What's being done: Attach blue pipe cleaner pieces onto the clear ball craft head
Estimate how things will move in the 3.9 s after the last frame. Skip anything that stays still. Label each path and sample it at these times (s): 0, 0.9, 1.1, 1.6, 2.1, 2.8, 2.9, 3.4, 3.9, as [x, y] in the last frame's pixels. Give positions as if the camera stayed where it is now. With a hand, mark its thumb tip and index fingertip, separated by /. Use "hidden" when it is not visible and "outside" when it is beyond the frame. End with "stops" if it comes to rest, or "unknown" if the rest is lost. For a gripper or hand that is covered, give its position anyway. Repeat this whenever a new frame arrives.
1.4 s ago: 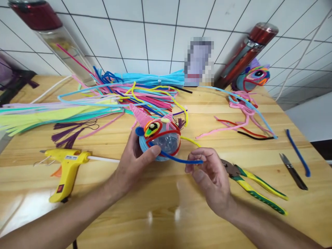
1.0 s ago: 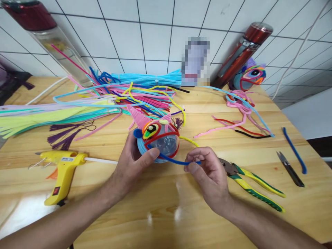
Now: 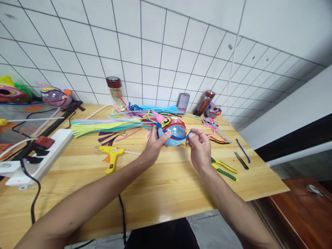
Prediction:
dark blue pipe cleaner piece: [181, 139] [180, 150] [180, 143] [179, 143] [177, 144] [177, 145] [177, 145] [177, 145] [175, 142]
left hand: [170, 132]/[167, 124] [169, 136]/[165, 124] [167, 133]/[163, 124] [169, 137]/[165, 128] [170, 138]/[166, 128] [170, 138]/[166, 127] [169, 138]/[165, 128] [169, 138]/[166, 128] [169, 135]/[165, 127]
right hand: [189, 133]/[191, 131] [190, 138]/[191, 135] [190, 142]/[191, 139] [188, 137]/[188, 137] [186, 138]/[187, 133] [185, 138]/[187, 134] [185, 138]/[187, 135] [185, 139]/[186, 135] [182, 138]/[184, 135]

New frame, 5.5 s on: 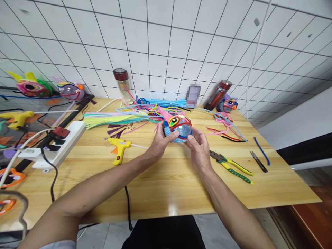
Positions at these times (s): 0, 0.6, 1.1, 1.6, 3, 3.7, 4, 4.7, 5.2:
clear ball craft head with pink ears and light blue base: [178, 128] [179, 127] [181, 127] [185, 130] [201, 131] [196, 130] [195, 130] [194, 130] [190, 128]
dark blue pipe cleaner piece: [182, 138] [184, 138] [184, 137] [182, 136] [188, 146] [186, 143] [186, 142] [187, 142] [191, 142]
left hand: [177, 132]/[171, 122] [179, 131]/[172, 122] [179, 130]/[176, 123] [178, 128]/[182, 123] [182, 136]/[183, 122] [179, 134]/[180, 121] [180, 132]/[180, 120] [180, 134]/[178, 121] [186, 136]/[177, 122]
right hand: [188, 135]/[190, 130] [190, 135]/[194, 128] [190, 134]/[195, 129] [187, 136]/[194, 128] [198, 145]/[208, 133] [198, 139]/[205, 133] [197, 139]/[203, 132] stops

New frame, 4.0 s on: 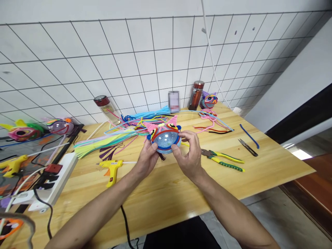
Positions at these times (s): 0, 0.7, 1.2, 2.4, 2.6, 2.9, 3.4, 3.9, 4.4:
clear ball craft head with pink ears and light blue base: [165, 138] [165, 137] [163, 137] [162, 139] [162, 139] [164, 135] [162, 138] [161, 141] [150, 144]
dark blue pipe cleaner piece: [165, 149] [167, 149] [170, 148] [163, 153] [163, 153] [168, 147] [172, 146] [183, 147] [180, 149]
left hand: [157, 142]/[159, 129] [158, 143]/[157, 131] [161, 145]/[155, 132] [152, 147]/[163, 136] [152, 147]/[161, 135] [159, 143]/[159, 131] [164, 147]/[157, 134] [166, 148]/[160, 134] [150, 136]/[144, 131]
right hand: [174, 144]/[178, 136] [175, 144]/[179, 136] [176, 143]/[179, 134] [168, 153]/[171, 140] [169, 151]/[172, 139] [176, 140]/[177, 136] [177, 137]/[179, 135] stops

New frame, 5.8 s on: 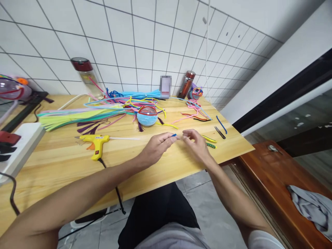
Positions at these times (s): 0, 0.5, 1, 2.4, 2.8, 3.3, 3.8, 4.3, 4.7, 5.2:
dark blue pipe cleaner piece: [173, 136] [174, 138] [169, 132] [170, 137] hidden hidden hidden [173, 137] [160, 160] [160, 161]
yellow and green pliers: [209, 141] [198, 137] [198, 129] [183, 142] [186, 146] [186, 149] [187, 148] [185, 142] [188, 142] [189, 145]
left hand: [176, 137]/[177, 143] [175, 137]/[171, 139] [171, 133]/[167, 135] [171, 136]/[171, 141] [171, 142]/[173, 148] [173, 146]/[171, 153] [175, 146]/[176, 152] [175, 140]/[174, 145] [175, 137]/[172, 141] [175, 137]/[172, 141]
right hand: [183, 136]/[182, 133] [200, 142]/[200, 135] [194, 137]/[189, 138] [186, 149]/[186, 132] [191, 149]/[190, 133] [190, 149]/[190, 138] [190, 149]/[184, 145] [182, 148]/[180, 145] [186, 150]/[186, 153] [187, 152]/[185, 145]

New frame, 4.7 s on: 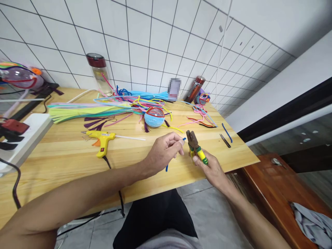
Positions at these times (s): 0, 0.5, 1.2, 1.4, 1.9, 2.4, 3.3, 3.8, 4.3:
dark blue pipe cleaner piece: [168, 165] [168, 165] [167, 163] [169, 163] [168, 165] [172, 153] [173, 132] [172, 129] [173, 135]
yellow and green pliers: [196, 148] [196, 152] [196, 151] [197, 154] [197, 149] [220, 139] stops
left hand: [186, 143]/[182, 146] [185, 142]/[181, 146] [185, 142]/[180, 146] [186, 143]/[182, 147] [185, 145]/[181, 149] [179, 140]/[175, 140] [174, 127]/[169, 133] [166, 123]/[165, 128] [170, 132]/[167, 134]
right hand: [193, 156]/[193, 159] [194, 158]/[192, 151] [197, 158]/[197, 156] [194, 162]/[194, 163] [196, 157]/[200, 160] [218, 140]/[221, 145] [176, 135]/[177, 139] [174, 134]/[176, 137] [176, 137]/[178, 140]

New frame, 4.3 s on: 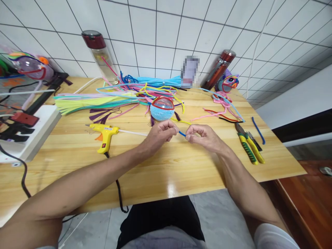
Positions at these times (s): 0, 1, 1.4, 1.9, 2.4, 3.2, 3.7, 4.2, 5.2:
dark blue pipe cleaner piece: [182, 134] [183, 128] [186, 123] [187, 126] [186, 127] [183, 130] [184, 128] [187, 126] [185, 131]
left hand: [178, 131]/[175, 133] [176, 126]/[171, 130] [176, 123]/[170, 129] [176, 123]/[171, 128] [177, 124]/[171, 129] [182, 129]/[181, 133] [181, 130]/[178, 134] [180, 128]/[176, 135] [184, 137]/[181, 140]
right hand: [186, 137]/[189, 140] [187, 131]/[191, 133] [196, 118]/[198, 122] [194, 120]/[197, 121] [194, 120]/[196, 123] [184, 127]/[185, 128] [186, 124]/[186, 128] [192, 120]/[192, 125] [184, 126]/[187, 128]

